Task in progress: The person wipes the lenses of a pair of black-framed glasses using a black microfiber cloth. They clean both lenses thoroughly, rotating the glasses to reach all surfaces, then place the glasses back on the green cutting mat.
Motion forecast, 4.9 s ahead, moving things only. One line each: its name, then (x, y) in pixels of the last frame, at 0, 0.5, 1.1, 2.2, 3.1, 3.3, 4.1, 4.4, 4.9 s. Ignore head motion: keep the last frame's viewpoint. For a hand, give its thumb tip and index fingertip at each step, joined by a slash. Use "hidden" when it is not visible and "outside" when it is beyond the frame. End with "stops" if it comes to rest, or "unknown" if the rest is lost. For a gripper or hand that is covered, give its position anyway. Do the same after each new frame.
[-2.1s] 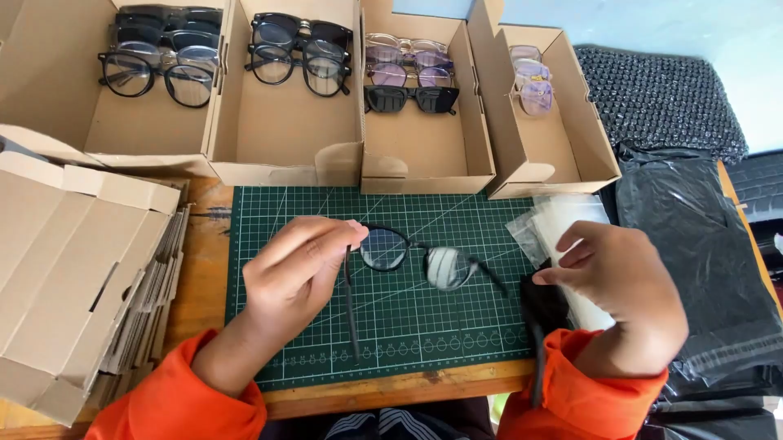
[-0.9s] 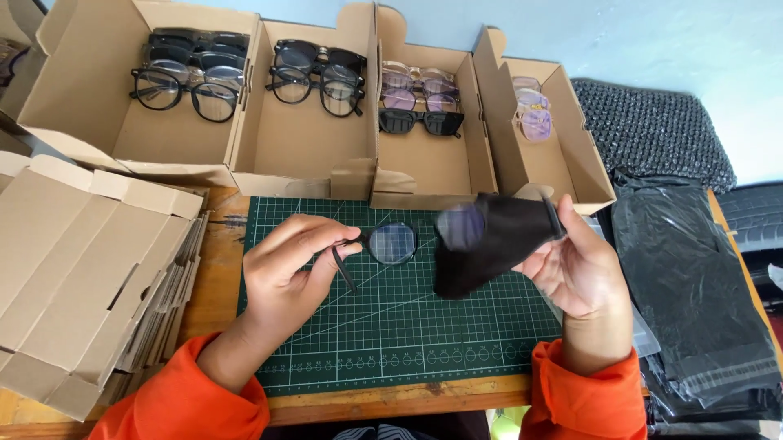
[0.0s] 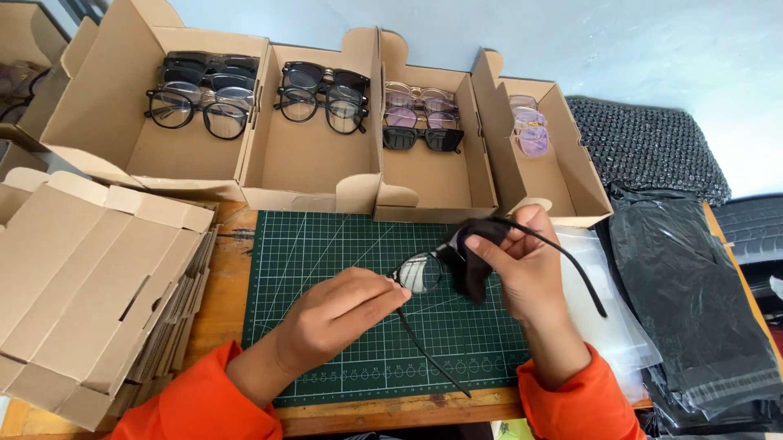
black microfiber cloth: (473, 254) (475, 256) (459, 249) (466, 254) (460, 252) (459, 246) (466, 235) (481, 249) (485, 245)
left hand: (397, 306)/(406, 288) (392, 300)/(400, 288) (388, 293)/(397, 284) (401, 305)/(406, 296) (404, 315)/(409, 303) (404, 314)/(409, 305) (408, 319)/(413, 314) (407, 305)/(408, 298) (385, 287)/(397, 287)
right hand: (471, 243)/(520, 234) (466, 237)/(505, 221) (487, 238)/(470, 234) (474, 236)/(459, 230) (474, 238)/(475, 277) (474, 241)/(462, 243) (470, 258)/(493, 255) (487, 236)/(475, 229) (479, 238)/(479, 225)

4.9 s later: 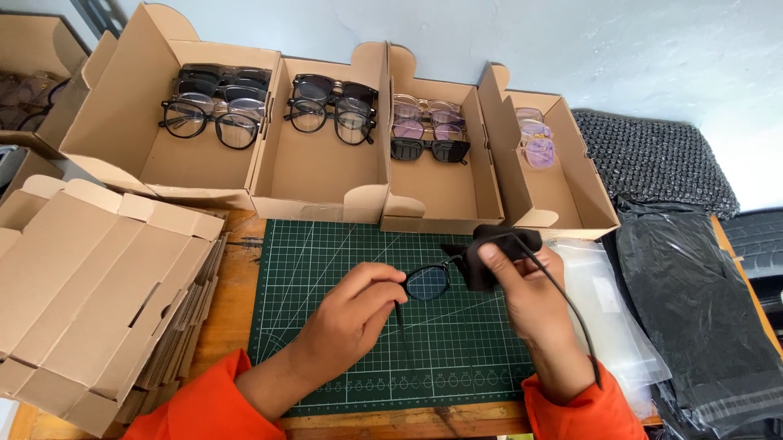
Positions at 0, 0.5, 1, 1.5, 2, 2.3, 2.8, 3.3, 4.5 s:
black microfiber cloth: (492, 257) (486, 255) (487, 256) (481, 260) (473, 260) (481, 262) (481, 267) (475, 269) (470, 271)
left hand: (392, 297)/(404, 297) (402, 307)/(410, 303) (405, 308)/(410, 304) (400, 304)/(406, 300) (400, 305)/(407, 299) (409, 310)/(416, 308) (409, 313)/(415, 309) (404, 309)/(410, 304) (399, 307)/(407, 302)
right hand: (486, 250)/(486, 237) (487, 245)/(499, 271) (483, 247)/(504, 277) (473, 258)/(480, 252) (474, 263)/(473, 254) (492, 245)/(501, 283) (483, 255)/(472, 242) (477, 265)/(480, 249) (479, 257)/(470, 253)

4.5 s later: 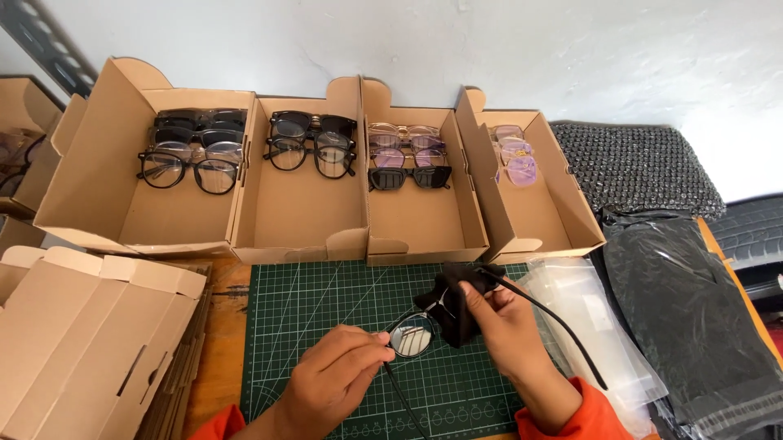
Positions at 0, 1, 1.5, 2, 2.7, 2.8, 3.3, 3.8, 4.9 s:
black-framed round glasses: (434, 307) (433, 306) (439, 313) (431, 302) (426, 303) (425, 303) (425, 304) (428, 309) (406, 286)
black microfiber cloth: (456, 302) (452, 304) (454, 316) (493, 297) (446, 300) (445, 305) (445, 303) (443, 309) (442, 310)
left hand: (383, 355)/(390, 351) (385, 353)/(389, 349) (386, 361)/(391, 358) (382, 359)/(387, 357) (389, 363)/(394, 359) (388, 362)/(391, 358) (395, 370)/(398, 365) (396, 372)/(400, 372) (378, 354)/(388, 353)
right hand: (464, 287)/(455, 283) (461, 289)/(461, 312) (452, 308)/(425, 299) (474, 309)/(484, 291) (463, 301)/(452, 301) (465, 305)/(458, 303) (466, 301)/(452, 300) (462, 303)/(452, 306) (474, 283)/(427, 268)

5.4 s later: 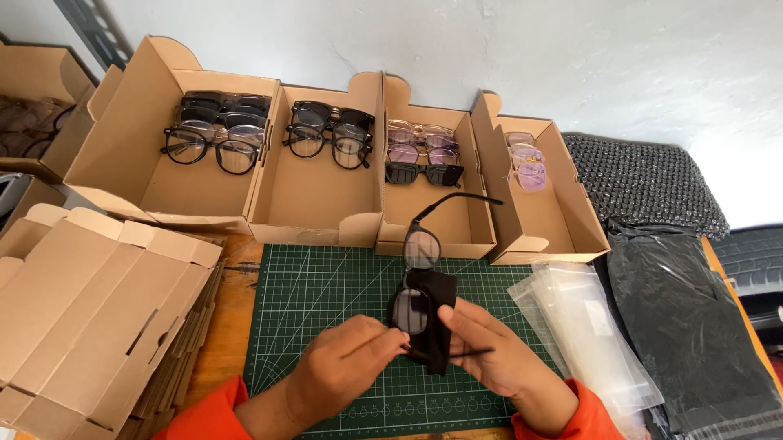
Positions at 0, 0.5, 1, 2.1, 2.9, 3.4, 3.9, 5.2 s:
black-framed round glasses: (414, 279) (435, 301) (400, 273) (429, 301) (432, 299) (431, 298) (429, 301) (435, 298)
black microfiber cloth: (431, 318) (433, 332) (427, 312) (424, 336) (424, 334) (420, 337) (418, 336) (425, 334)
left hand: (405, 346)/(405, 333) (412, 359)/(410, 362) (403, 339)/(398, 344) (411, 363)/(410, 365) stops
right hand: (446, 312)/(417, 304) (416, 330)/(413, 323) (459, 335)/(436, 332) (424, 327)/(438, 339) (424, 330)/(420, 333) (416, 341)/(411, 299) (415, 344)/(416, 286) (427, 322)/(439, 351)

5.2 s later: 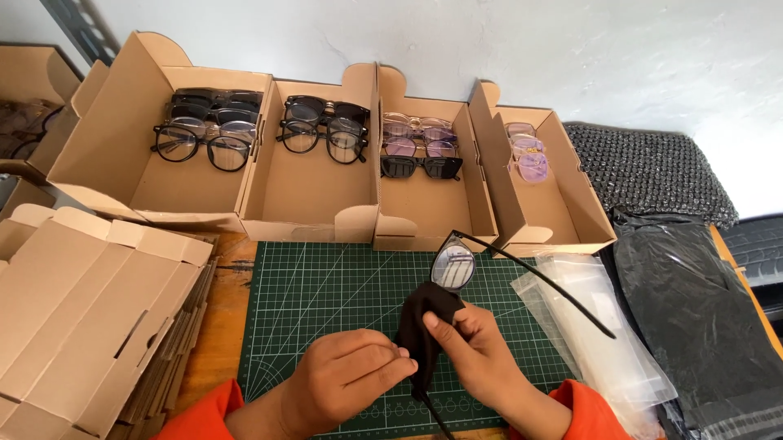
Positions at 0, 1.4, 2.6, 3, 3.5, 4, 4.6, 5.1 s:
left hand: (410, 359)/(412, 361) (415, 357)/(410, 365) (423, 361)/(414, 367) (421, 357)/(405, 365) (420, 347)/(401, 359) (422, 350)/(405, 360) stops
right hand: (427, 317)/(440, 347) (423, 319)/(435, 332) (422, 323)/(431, 330) (415, 341)/(415, 325) (418, 334)/(422, 330) (420, 323)/(434, 346) (418, 318)/(417, 343) (420, 315)/(417, 341)

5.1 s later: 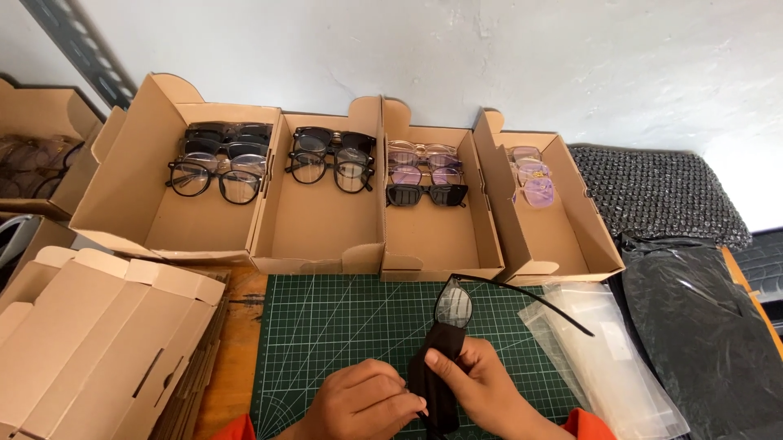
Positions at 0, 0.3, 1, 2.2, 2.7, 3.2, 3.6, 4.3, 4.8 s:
right hand: (426, 354)/(423, 379) (416, 380)/(416, 369) (416, 378)/(412, 364) (417, 383)/(416, 373) (417, 384)/(411, 373) (418, 379)/(421, 377) (426, 359)/(424, 390) (424, 360)/(422, 394) (426, 361)/(430, 378)

